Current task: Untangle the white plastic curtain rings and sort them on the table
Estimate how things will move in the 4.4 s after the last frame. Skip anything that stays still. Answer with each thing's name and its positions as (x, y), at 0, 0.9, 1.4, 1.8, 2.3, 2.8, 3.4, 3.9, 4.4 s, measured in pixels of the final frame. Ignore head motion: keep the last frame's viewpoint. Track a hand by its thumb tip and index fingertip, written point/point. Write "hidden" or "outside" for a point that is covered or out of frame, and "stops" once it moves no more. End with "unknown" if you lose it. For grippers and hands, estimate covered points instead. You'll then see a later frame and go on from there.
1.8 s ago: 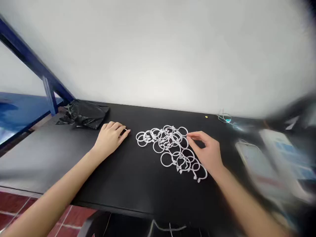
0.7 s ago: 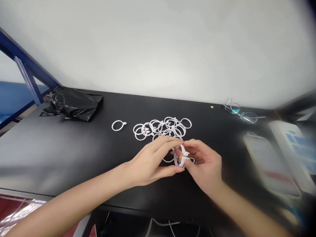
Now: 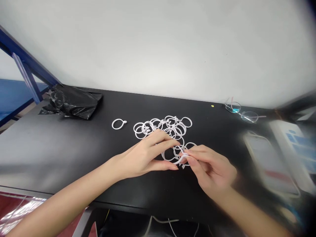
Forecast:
white plastic curtain ring: (171, 153) (119, 114) stops
white plastic curtain ring: hidden (181, 131) (182, 145) (171, 149) (169, 151) (137, 111) (122, 115) stops
white plastic curtain ring: hidden hidden hidden hidden hidden hidden hidden (188, 137) (178, 146)
left hand: (178, 169)/(183, 146) (123, 116)/(123, 116) (174, 157)/(178, 130) (173, 159)/(182, 141) (170, 163)/(178, 145) (141, 116)/(142, 105) (127, 114)/(124, 111) (150, 127)/(152, 126) (176, 157)/(182, 134)
right hand: (188, 157)/(184, 156) (187, 137)/(182, 137) (178, 154)/(177, 162) (185, 155)/(186, 144) (181, 155)/(181, 154) (186, 138)/(182, 132) (187, 138)/(183, 140) (188, 141)/(190, 145) (175, 156)/(175, 158)

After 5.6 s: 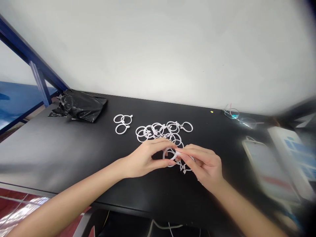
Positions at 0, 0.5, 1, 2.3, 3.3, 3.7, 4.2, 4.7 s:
white plastic curtain ring: (170, 156) (125, 115) hidden (124, 120) hidden hidden hidden hidden
white plastic curtain ring: hidden hidden (182, 152) (169, 158) (125, 119) (125, 119) (120, 119) (120, 119)
left hand: (175, 165)/(179, 151) (128, 117)/(126, 111) (138, 115)/(140, 110) (179, 167)/(174, 155) (124, 118)/(125, 113) (130, 118)/(130, 112) (164, 152)/(165, 126) (158, 128)/(162, 121)
right hand: (182, 156)/(175, 154) (177, 149)/(174, 146) (183, 144)/(185, 145) (180, 161)/(176, 155) (179, 146)/(175, 139) (183, 146)/(178, 142) (185, 145)/(180, 144) (184, 146)/(181, 146)

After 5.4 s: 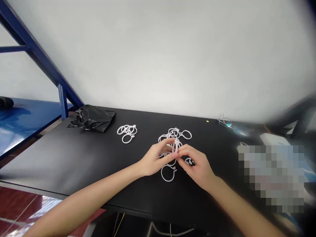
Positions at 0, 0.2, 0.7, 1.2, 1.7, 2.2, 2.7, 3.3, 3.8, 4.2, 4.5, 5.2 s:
white plastic curtain ring: (175, 146) (171, 149) (169, 151) (167, 151) (139, 132) (138, 132) (138, 132) (138, 132) hidden hidden hidden hidden
white plastic curtain ring: hidden hidden hidden hidden (175, 144) (174, 144) (165, 147) (167, 155) (143, 132) (141, 134) stops
white plastic curtain ring: hidden hidden hidden hidden hidden hidden hidden hidden hidden (175, 143) (174, 137) (165, 164)
left hand: (177, 154)/(178, 141) (177, 157)/(180, 145) (174, 162)/(176, 149) (171, 157)/(174, 146) (142, 134)/(142, 132) (169, 153)/(175, 141) (170, 158)/(176, 143) (174, 164)/(178, 152) (146, 133)/(148, 128) (144, 135)/(149, 131) (168, 148)/(170, 139) (172, 161)/(173, 171)
right hand: (177, 156)/(176, 160) (175, 160)/(177, 162) (180, 157)/(176, 152) (180, 155)/(175, 151) (180, 149)/(176, 145) (180, 150)/(178, 142) (176, 157)/(168, 151) (178, 161)/(173, 159) (180, 148)/(177, 146) (180, 147)/(177, 141) (182, 152)/(178, 137) (176, 160)/(171, 158)

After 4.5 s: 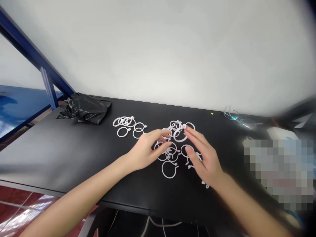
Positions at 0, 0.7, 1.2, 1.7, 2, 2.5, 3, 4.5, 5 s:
white plastic curtain ring: (180, 134) (168, 165) (170, 157) (167, 156) (141, 125) (140, 126) (138, 128) (138, 128) hidden
white plastic curtain ring: (187, 151) (187, 151) (187, 151) (187, 151) (186, 151) (188, 146) (177, 158) (172, 156) (138, 124)
left hand: (170, 144)/(173, 133) (175, 159)/(176, 168) (180, 162)/(180, 151) (177, 164)/(170, 156) (151, 125)/(144, 122) (157, 131)/(158, 120) (175, 156)/(185, 149) (178, 168)/(183, 154) (140, 123)/(140, 117)
right hand: (186, 148)/(182, 132) (179, 157)/(174, 156) (181, 161)/(178, 160) (179, 161)/(175, 160) (187, 143)/(187, 141) (188, 140)/(189, 138) (176, 156)/(173, 154) (183, 159)/(178, 157) (192, 135)/(189, 130)

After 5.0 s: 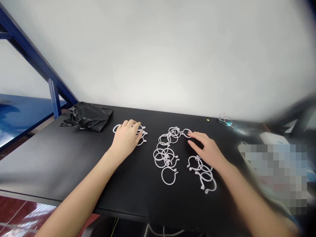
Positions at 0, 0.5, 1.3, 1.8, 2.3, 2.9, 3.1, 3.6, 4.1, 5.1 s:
white plastic curtain ring: (187, 133) (189, 136) (176, 157) (172, 154) (174, 158) (141, 129) (140, 132) (141, 131) (142, 131) hidden
white plastic curtain ring: hidden hidden hidden hidden hidden hidden (175, 132) (181, 136) (172, 152) (170, 160)
left hand: (141, 130)/(140, 124) (153, 132)/(152, 125) (179, 170)/(186, 152) (176, 165)/(178, 148) (178, 168)/(180, 157) (144, 131)/(144, 125) (143, 132)/(141, 128) (158, 141)/(161, 138) (174, 152)/(177, 143) (178, 166)/(175, 157)
right hand: (190, 141)/(187, 136) (189, 141)/(191, 142) (176, 162)/(177, 161) (182, 159)/(180, 156) (185, 161)/(183, 159) (186, 143)/(183, 139) (183, 141)/(179, 135) (183, 141)/(183, 144) (177, 160)/(175, 163) (179, 166)/(177, 164)

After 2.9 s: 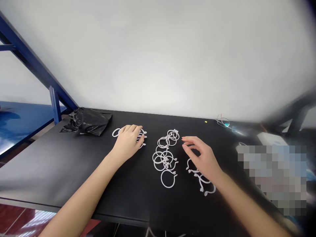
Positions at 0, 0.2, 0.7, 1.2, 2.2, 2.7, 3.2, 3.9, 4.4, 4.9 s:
white plastic curtain ring: hidden (174, 135) (179, 139) (170, 155) (168, 162) (167, 162) (156, 146) (146, 141) (147, 144) hidden
white plastic curtain ring: hidden hidden hidden (182, 142) (182, 142) (182, 142) (182, 142) (192, 136) (171, 155) (160, 144)
left hand: (143, 134)/(143, 128) (142, 135)/(140, 131) (156, 144)/(159, 141) (172, 154)/(175, 145) (176, 168)/(173, 159) (176, 166)/(172, 160) (164, 148)/(161, 144) (153, 138)/(154, 134) (173, 163)/(177, 148) (166, 153)/(170, 140)
right hand: (184, 146)/(181, 142) (181, 143)/(178, 137) (182, 143)/(182, 146) (176, 162)/(174, 166) (177, 169)/(175, 167) (177, 166)/(174, 168) (186, 149)/(183, 144) (198, 138)/(198, 135) (180, 158)/(178, 155) (181, 154)/(178, 144)

